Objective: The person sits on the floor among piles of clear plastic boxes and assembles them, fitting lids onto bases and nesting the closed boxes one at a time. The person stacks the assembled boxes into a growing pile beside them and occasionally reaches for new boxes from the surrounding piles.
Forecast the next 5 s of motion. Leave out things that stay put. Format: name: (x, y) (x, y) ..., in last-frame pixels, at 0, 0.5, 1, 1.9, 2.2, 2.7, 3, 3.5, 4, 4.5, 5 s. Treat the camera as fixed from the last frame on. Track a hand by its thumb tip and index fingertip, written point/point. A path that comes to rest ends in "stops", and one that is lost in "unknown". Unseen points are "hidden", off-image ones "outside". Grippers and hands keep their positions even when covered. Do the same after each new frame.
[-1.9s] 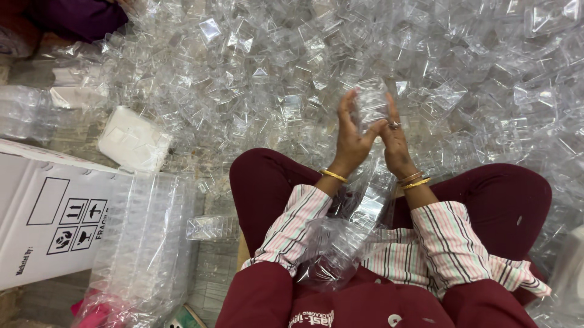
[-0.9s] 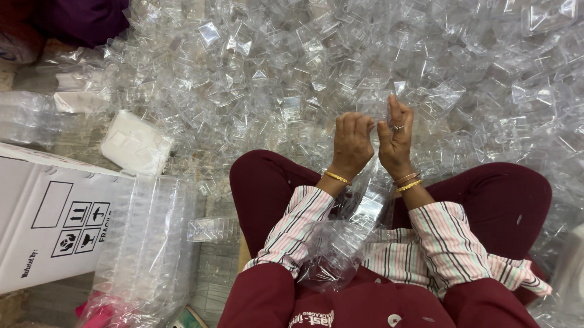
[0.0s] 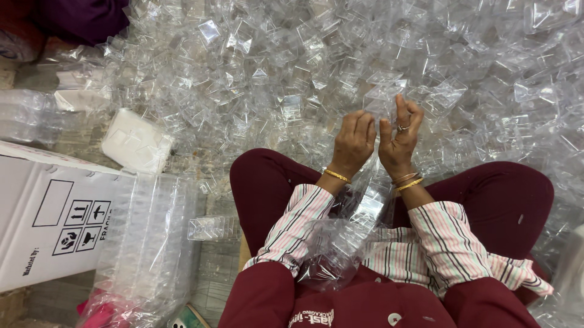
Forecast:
stack of clear plastic boxes: (382, 104) (385, 104) (415, 123) (398, 111) (365, 115) (360, 118) (356, 121) (324, 128) (320, 116) (352, 97) (359, 96)
short stack of clear plastic boxes: (213, 228) (213, 228) (213, 228) (213, 228) (213, 228) (213, 228) (213, 228) (213, 228) (213, 228) (213, 228) (208, 215)
clear plastic box: hidden hidden hidden (322, 107) (309, 93) (333, 100) (341, 102) hidden hidden hidden hidden
left hand: (373, 122)/(370, 115) (376, 125)/(364, 98) (385, 134)/(387, 114) (343, 129)/(331, 108) (316, 102)/(290, 83) (339, 111)/(327, 82) (343, 121)/(339, 94) (306, 109)/(300, 90) (317, 115)/(296, 91) (296, 149)/(270, 130) (214, 214)/(184, 207)
right hand: (381, 120)/(399, 96) (408, 112)/(405, 89) (437, 113)/(408, 94) (426, 107)/(393, 90) (368, 125)/(379, 100) (362, 131)/(373, 94) (359, 133)/(370, 94) (329, 142)/(332, 109) (328, 130)/(334, 99) (362, 104)/(372, 75) (367, 94)/(374, 67)

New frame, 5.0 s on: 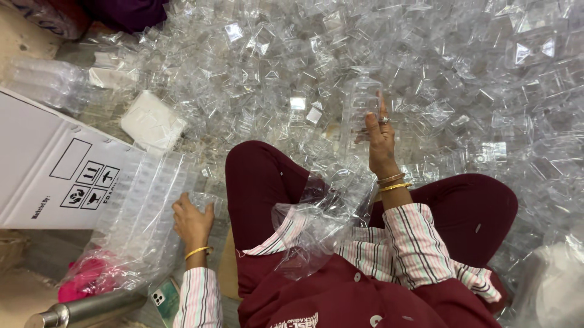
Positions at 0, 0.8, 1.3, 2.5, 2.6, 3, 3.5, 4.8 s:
stack of clear plastic boxes: (361, 114) (360, 117) (303, 149) (366, 112) (360, 115) (315, 139) (292, 216) (276, 170)
short stack of clear plastic boxes: (204, 204) (205, 198) (229, 128) (279, 164) (284, 165) (263, 161) (243, 203) (208, 196)
clear plastic bag of stacked boxes: (324, 219) (324, 219) (324, 219) (324, 219) (324, 219) (324, 219) (352, 186) (303, 157)
left hand: (211, 206)/(184, 194) (224, 195)/(184, 202) (252, 151)/(223, 118) (287, 191)/(270, 153) (299, 191)/(279, 153) (288, 185)/(266, 155) (251, 200)/(249, 180) (219, 218)/(199, 194)
right hand: (368, 113)/(379, 90) (368, 124)/(380, 99) (323, 172)/(326, 141) (336, 165)/(319, 145) (336, 179)/(311, 159) (296, 254)/(285, 245) (350, 181)/(339, 185) (267, 183)/(232, 151)

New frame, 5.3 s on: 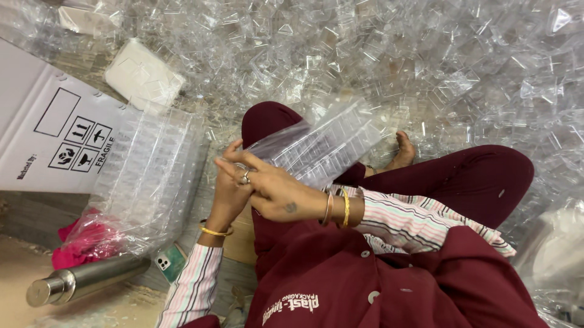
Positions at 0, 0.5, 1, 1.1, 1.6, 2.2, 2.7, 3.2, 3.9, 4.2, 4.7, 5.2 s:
stack of clear plastic boxes: (315, 153) (346, 171) hidden hidden hidden hidden hidden hidden hidden hidden hidden hidden
clear plastic bag of stacked boxes: (310, 150) (333, 173) (347, 166) stops
stack of nested clear plastic boxes: hidden hidden hidden hidden hidden (382, 118) (392, 100) (380, 102) (382, 94) (379, 96) (394, 95) (383, 91)
clear plastic box: hidden hidden hidden hidden hidden hidden hidden hidden (361, 68) (351, 74) (371, 92) hidden
left hand: (256, 177)/(241, 142) (249, 187)/(262, 169) (246, 105)/(249, 110) (247, 96)/(237, 101) (265, 80)/(252, 72) (352, 98)/(352, 55) (334, 95)/(351, 62) (364, 118)/(379, 78) (370, 109)/(359, 58) (362, 88)/(339, 51) (370, 125)/(364, 64) (378, 109)/(360, 57)
right hand: (258, 197)/(214, 159) (275, 206)/(270, 196) (360, 129)/(365, 105) (354, 136)/(361, 112) (355, 136)/(368, 120) (365, 135)/(381, 122) (406, 99)/(403, 93) (395, 103)/(395, 90) (378, 111)/(384, 78) (377, 109)/(390, 77) (394, 101)/(397, 79) (382, 101)/(389, 79)

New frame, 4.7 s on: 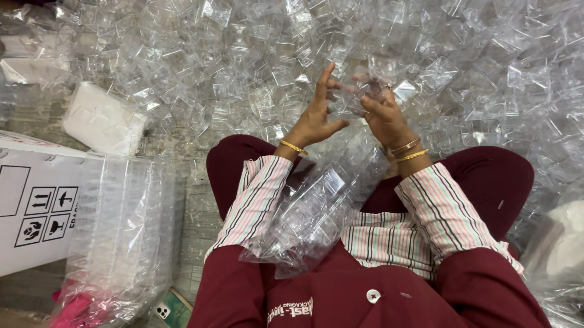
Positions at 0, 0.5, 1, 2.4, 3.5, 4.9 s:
stack of nested clear plastic boxes: (367, 91) (354, 89) (350, 105) (346, 99) (374, 83) (349, 102)
clear plastic box: hidden hidden hidden hidden (286, 66) (336, 86)
left hand: (348, 125)/(330, 64) (352, 109)/(323, 58) (335, 112)/(339, 94) (309, 76)/(305, 73) (295, 86)/(277, 52) (339, 91)/(342, 73)
right hand: (367, 98)/(367, 72) (355, 100)/(360, 73) (352, 122)/(351, 85) (349, 108)/(354, 79) (370, 92)/(375, 65) (356, 105)/(353, 79)

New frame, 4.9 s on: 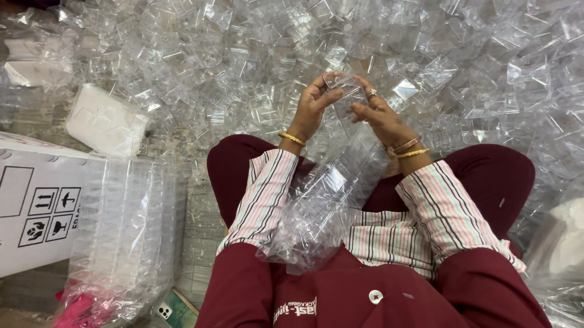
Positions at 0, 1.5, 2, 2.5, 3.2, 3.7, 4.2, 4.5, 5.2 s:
stack of nested clear plastic boxes: (349, 102) (342, 120) (357, 94) (373, 94) (360, 103) (361, 107) (367, 79) (365, 79) (353, 100)
clear plastic box: hidden (305, 89) (305, 89) (303, 88) (331, 91) hidden hidden hidden hidden
clear plastic box: hidden hidden hidden hidden hidden hidden hidden (308, 85) (320, 76)
left hand: (338, 91)/(342, 73) (323, 97)/(329, 90) (322, 82)/(317, 74) (334, 112)/(328, 93) (315, 97)/(341, 67) (342, 116)/(379, 102) (327, 94)/(317, 74) (331, 103)/(319, 74) (327, 90)/(317, 56)
right hand: (355, 105)/(353, 79) (360, 102)/(330, 108) (377, 93)/(351, 88) (403, 84)/(365, 74) (352, 122)/(359, 83) (353, 122)/(358, 95) (368, 91)/(370, 68) (367, 94)/(369, 70) (343, 116)/(355, 73)

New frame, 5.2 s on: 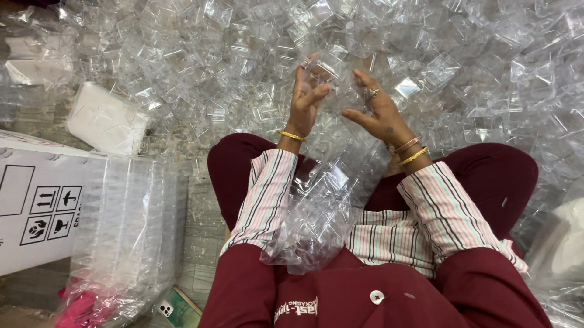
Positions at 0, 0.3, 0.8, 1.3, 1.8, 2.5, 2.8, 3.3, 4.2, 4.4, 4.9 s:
stack of nested clear plastic boxes: (354, 98) (353, 92) (424, 64) (386, 76) (345, 82) (333, 96) (348, 109) (347, 110) (344, 110) (343, 110) (353, 116)
clear plastic box: (321, 75) (316, 73) (353, 96) (349, 101) hidden hidden hidden hidden hidden hidden hidden
left hand: (327, 88)/(318, 54) (329, 85)/(313, 55) (357, 121)/(351, 76) (365, 125)/(339, 64) (325, 84)/(323, 76) (309, 84)/(311, 71) (317, 91)/(325, 78) (318, 81)/(324, 72) (328, 82)/(326, 72) (317, 80)/(323, 72) (331, 94)/(331, 78)
right hand: (344, 115)/(356, 72) (343, 113)/(360, 64) (451, 67)/(421, 55) (401, 86)/(412, 64) (338, 105)/(351, 77) (332, 120)/(335, 90) (363, 114)/(349, 90) (359, 108)/(347, 82) (337, 119)/(346, 75) (333, 123)/(343, 78) (401, 79)/(407, 62)

